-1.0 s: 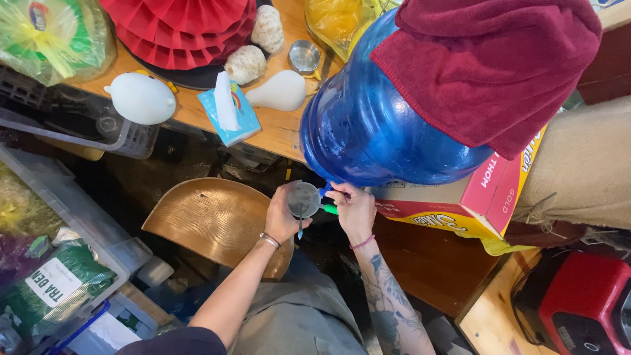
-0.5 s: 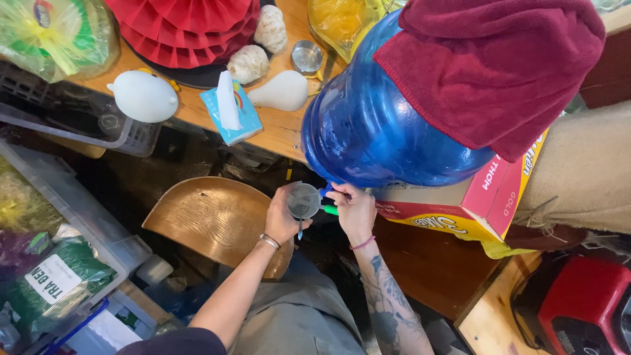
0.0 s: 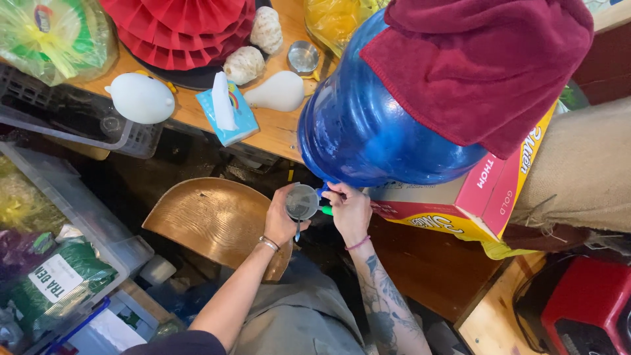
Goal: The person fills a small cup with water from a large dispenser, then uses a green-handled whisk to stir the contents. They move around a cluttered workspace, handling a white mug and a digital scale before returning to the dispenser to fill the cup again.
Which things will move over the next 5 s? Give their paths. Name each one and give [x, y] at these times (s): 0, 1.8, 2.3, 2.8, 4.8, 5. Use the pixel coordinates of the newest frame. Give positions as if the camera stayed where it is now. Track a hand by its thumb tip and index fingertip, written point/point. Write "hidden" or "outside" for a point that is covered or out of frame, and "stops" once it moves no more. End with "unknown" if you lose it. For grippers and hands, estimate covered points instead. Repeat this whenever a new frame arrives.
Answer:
small clear cup with green handle: [302, 202] outside outside outside hidden hidden
clear plastic storage bin of tea packets: [54, 247] [54, 247] [54, 247] [54, 247] [33, 234] [28, 233]
left hand: [310, 222]/[295, 184] outside outside outside outside outside

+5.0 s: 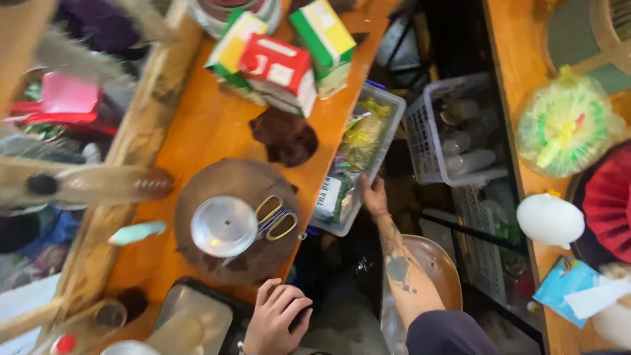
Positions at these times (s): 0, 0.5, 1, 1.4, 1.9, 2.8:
dark brown cloth: [284, 136] [284, 136] [284, 136] [284, 136] [281, 137] [333, 215]
left hand: [308, 306]/[310, 305] [317, 304]/[319, 289] [309, 289]/[316, 291] [316, 300]/[315, 293] [315, 302]/[318, 297] outside
right hand: [363, 176]/[370, 175] [358, 174]/[357, 172] [338, 152]/[339, 148] [355, 132]/[356, 126] [297, 154]/[289, 139] [333, 223]/[341, 214]

